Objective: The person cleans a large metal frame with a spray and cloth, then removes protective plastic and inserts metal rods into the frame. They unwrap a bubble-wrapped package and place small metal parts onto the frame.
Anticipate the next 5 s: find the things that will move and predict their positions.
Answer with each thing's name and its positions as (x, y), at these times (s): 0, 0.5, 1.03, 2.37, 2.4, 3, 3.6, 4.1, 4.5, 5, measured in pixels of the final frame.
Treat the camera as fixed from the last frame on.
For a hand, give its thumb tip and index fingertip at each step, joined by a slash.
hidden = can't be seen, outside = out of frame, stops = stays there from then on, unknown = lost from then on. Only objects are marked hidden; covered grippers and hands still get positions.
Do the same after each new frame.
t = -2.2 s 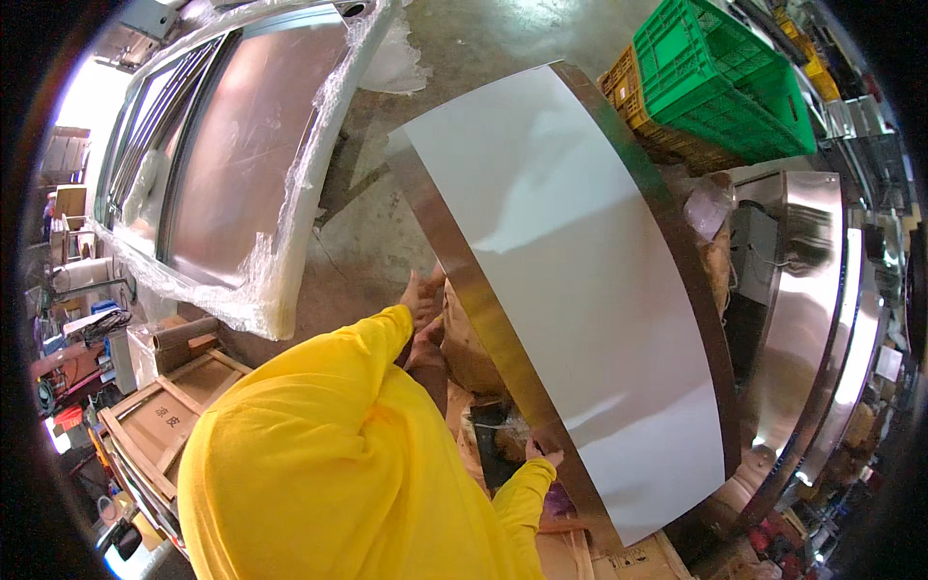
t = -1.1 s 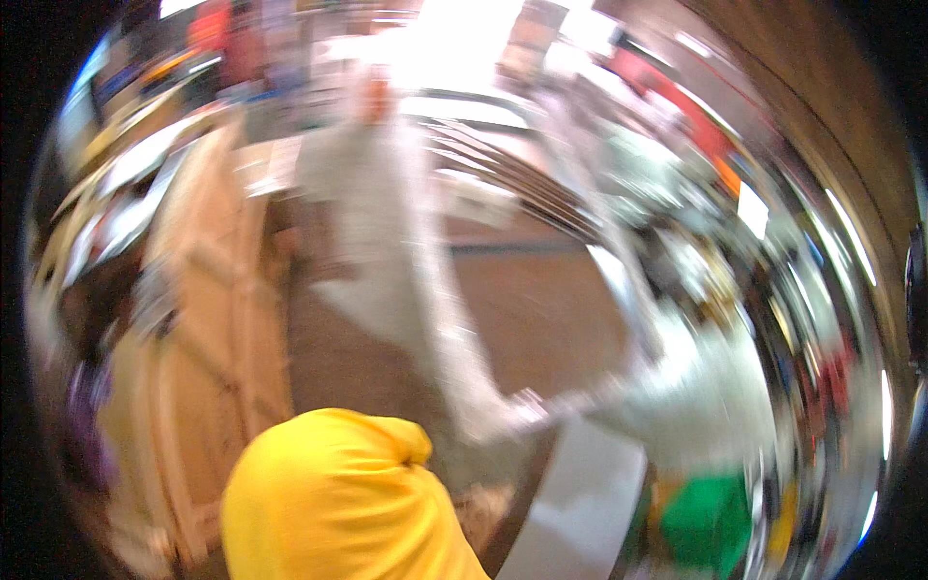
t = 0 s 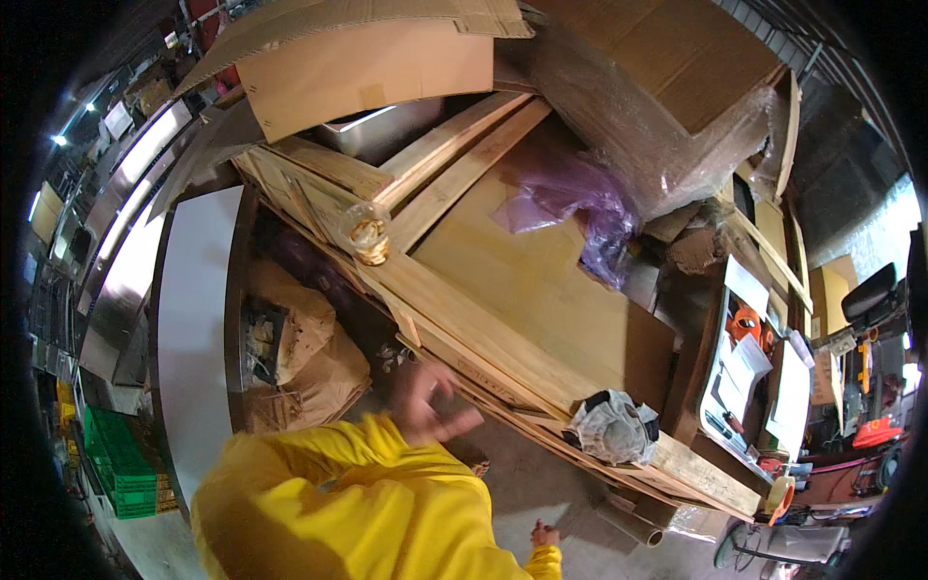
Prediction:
clear plastic cup with drink: (365, 233) (391, 247) (287, 353) (384, 235) (385, 234) (374, 226) hidden hidden hidden hidden
left hand: (474, 420)/(451, 384) (408, 252)/(393, 211) (287, 325)/(246, 201) (397, 265)/(391, 218) (399, 263)/(394, 217) (354, 257)/(333, 223) (502, 563)/(498, 556) outside outside outside
right hand: (540, 518)/(534, 531) (483, 480)/(485, 483) (471, 499)/(474, 505) (450, 490)/(453, 496) (451, 491)/(454, 497) (435, 502)/(435, 510) (494, 550)/(490, 550) outside/(483, 579) outside outside

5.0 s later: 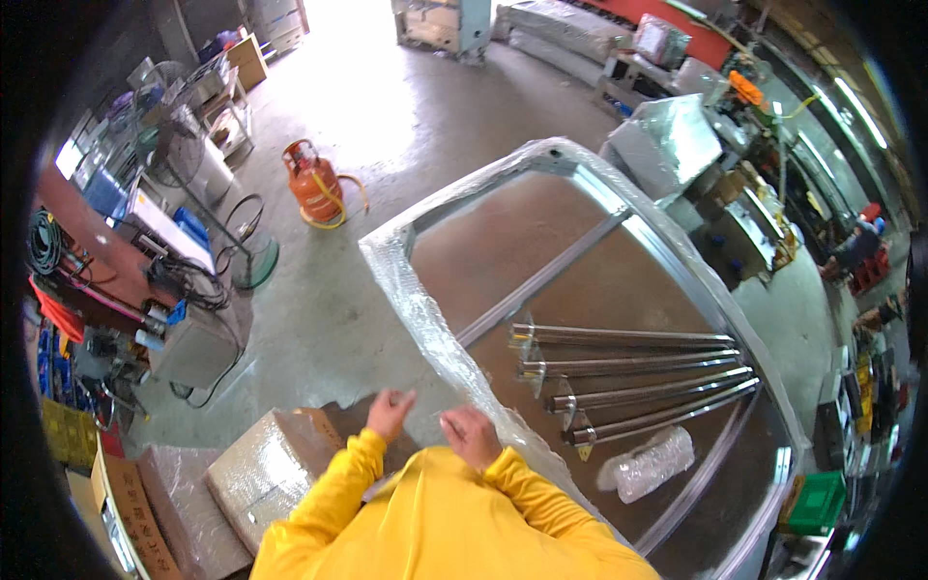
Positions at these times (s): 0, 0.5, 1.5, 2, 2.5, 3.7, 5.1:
small knife: hidden hidden hidden hidden outside (318, 437) hidden
large bubble wrap sheet: (450, 362) (450, 362) (450, 362) (450, 362) (450, 362) (450, 362) (408, 308)
left hand: (414, 397)/(400, 398) (409, 226)/(387, 210) (399, 313)/(419, 304) (402, 388)/(413, 386) (455, 450)/(462, 447) (293, 409)/(300, 411) (381, 247)/(383, 246)
right hand: (444, 427)/(445, 423) (404, 286)/(417, 275) (302, 401)/(312, 416) outside outside (288, 423)/(299, 420) (334, 279)/(340, 291)

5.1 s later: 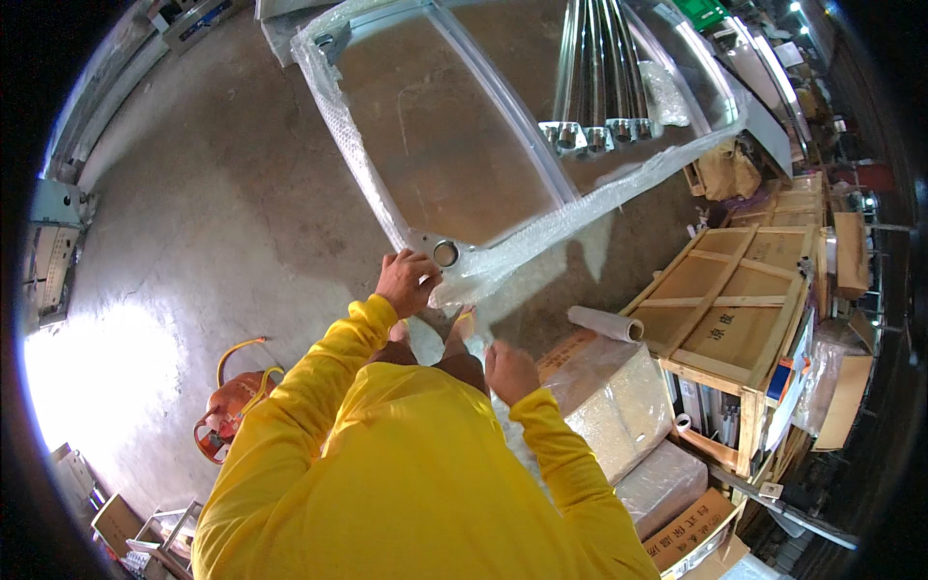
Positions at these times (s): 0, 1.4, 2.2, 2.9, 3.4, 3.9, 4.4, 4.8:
small knife: hidden hidden hidden hidden hidden (595, 337) (661, 265) (707, 221)
large bubble wrap sheet: (522, 249) (544, 216) (536, 222) (542, 222) (552, 242) (658, 124) stops
left hand: (438, 281)/(436, 278) (435, 294)/(429, 266) (421, 289)/(423, 281) (415, 311)/(413, 290) (408, 330)/(400, 311) (421, 311)/(410, 306) (619, 217)/(613, 218) (743, 161)/(738, 155)
right hand: (485, 344)/(494, 336) (454, 283)/(462, 284) (435, 292)/(443, 291) (467, 297)/(476, 274) (488, 335)/(488, 329) (593, 339)/(587, 348) (663, 263)/(660, 264) (709, 263)/(707, 267)

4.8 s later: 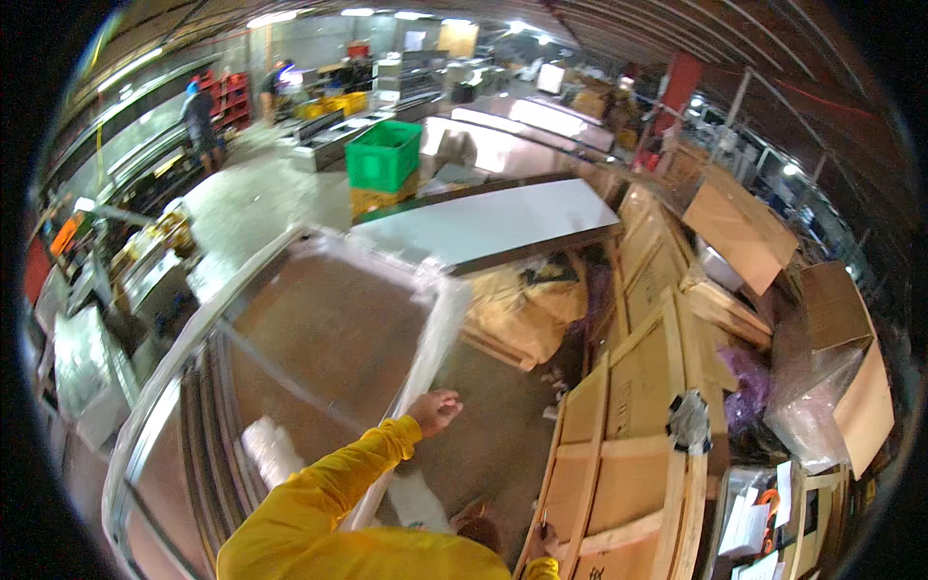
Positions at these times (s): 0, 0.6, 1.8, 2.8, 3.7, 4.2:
small knife: (498, 483) (544, 322) hidden (507, 267) (475, 262) (419, 389)
large bubble wrap sheet: (432, 348) (432, 348) (434, 434) (418, 438) (112, 493) (112, 493)
left hand: (456, 412)/(453, 398) (455, 312)/(432, 314) (486, 320)/(485, 323) (459, 300)/(453, 298) (503, 382)/(505, 394) (518, 462)/(518, 466)
right hand: (536, 525)/(541, 524) (542, 326)/(541, 331) (468, 307)/(470, 309) (511, 266)/(515, 271) (483, 264)/(483, 269) (436, 386)/(430, 389)

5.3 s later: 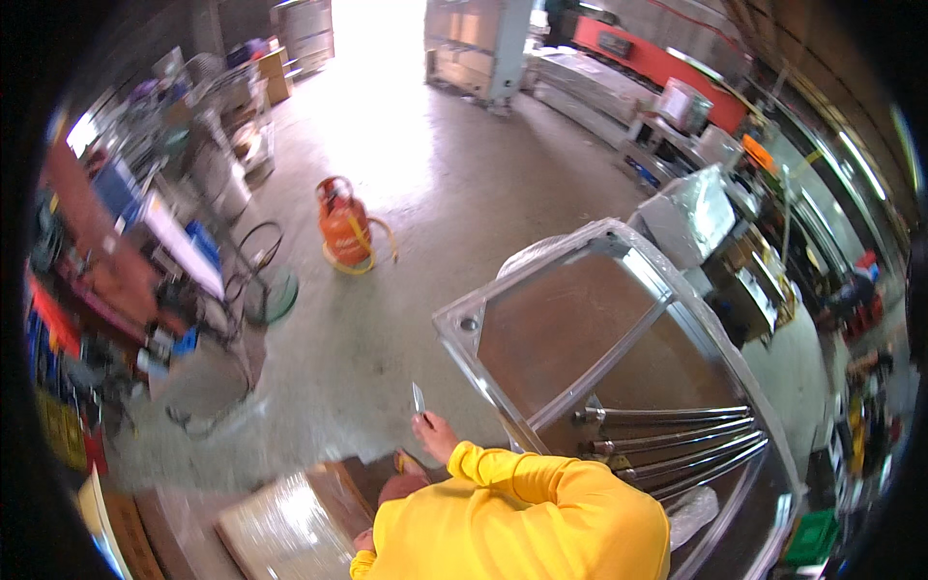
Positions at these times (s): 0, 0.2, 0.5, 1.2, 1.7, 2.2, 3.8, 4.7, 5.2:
small knife: (419, 402) (402, 337) (428, 255) (564, 221) (595, 262) (588, 265) hidden hidden hidden
large bubble wrap sheet: (660, 264) (660, 264) (660, 264) (660, 264) (657, 268) (674, 302) (650, 250) (624, 536) (624, 536)
left hand: (372, 527)/(376, 531) (304, 425)/(308, 433) (316, 283)/(317, 291) (491, 192)/(493, 196) (602, 236)/(606, 248) (600, 261)/(601, 267) (616, 224)/(615, 230) (619, 231)/(617, 241) (658, 259)/(656, 262)
right hand: (413, 419)/(412, 425) (395, 350)/(390, 355) (422, 248)/(417, 256) (562, 215)/(549, 218) (589, 256)/(587, 252) (590, 260)/(584, 262) (602, 223)/(601, 229) (533, 216)/(530, 217) (673, 282)/(671, 282)

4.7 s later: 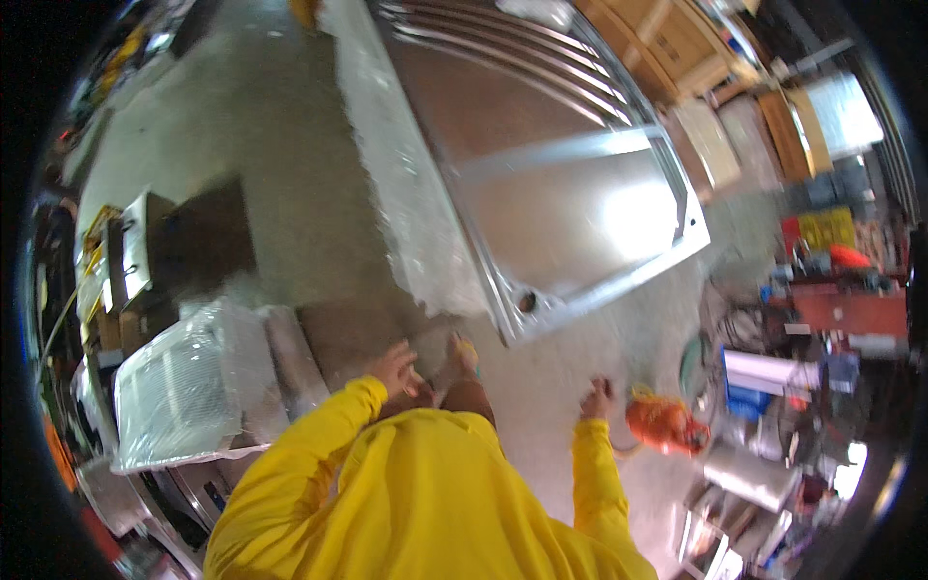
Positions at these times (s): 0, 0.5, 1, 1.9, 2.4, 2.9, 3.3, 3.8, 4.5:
small knife: hidden hidden (275, 57) outside outside outside outside (294, 5) hidden
large bubble wrap sheet: (406, 203) (406, 203) (406, 203) (406, 203) outside (332, 17) (433, 242) stops
left hand: (409, 372)/(413, 357) (310, 329)/(309, 329) (285, 280)/(289, 292) outside outside (328, 1)/(326, 4) outside (319, 5)/(319, 8) (245, 80)/(247, 93)
right hand: (596, 374)/(595, 376) (437, 196)/(432, 204) (280, 61)/(274, 74) outside outside outside outside (288, 3)/(289, 7) (248, 82)/(250, 88)

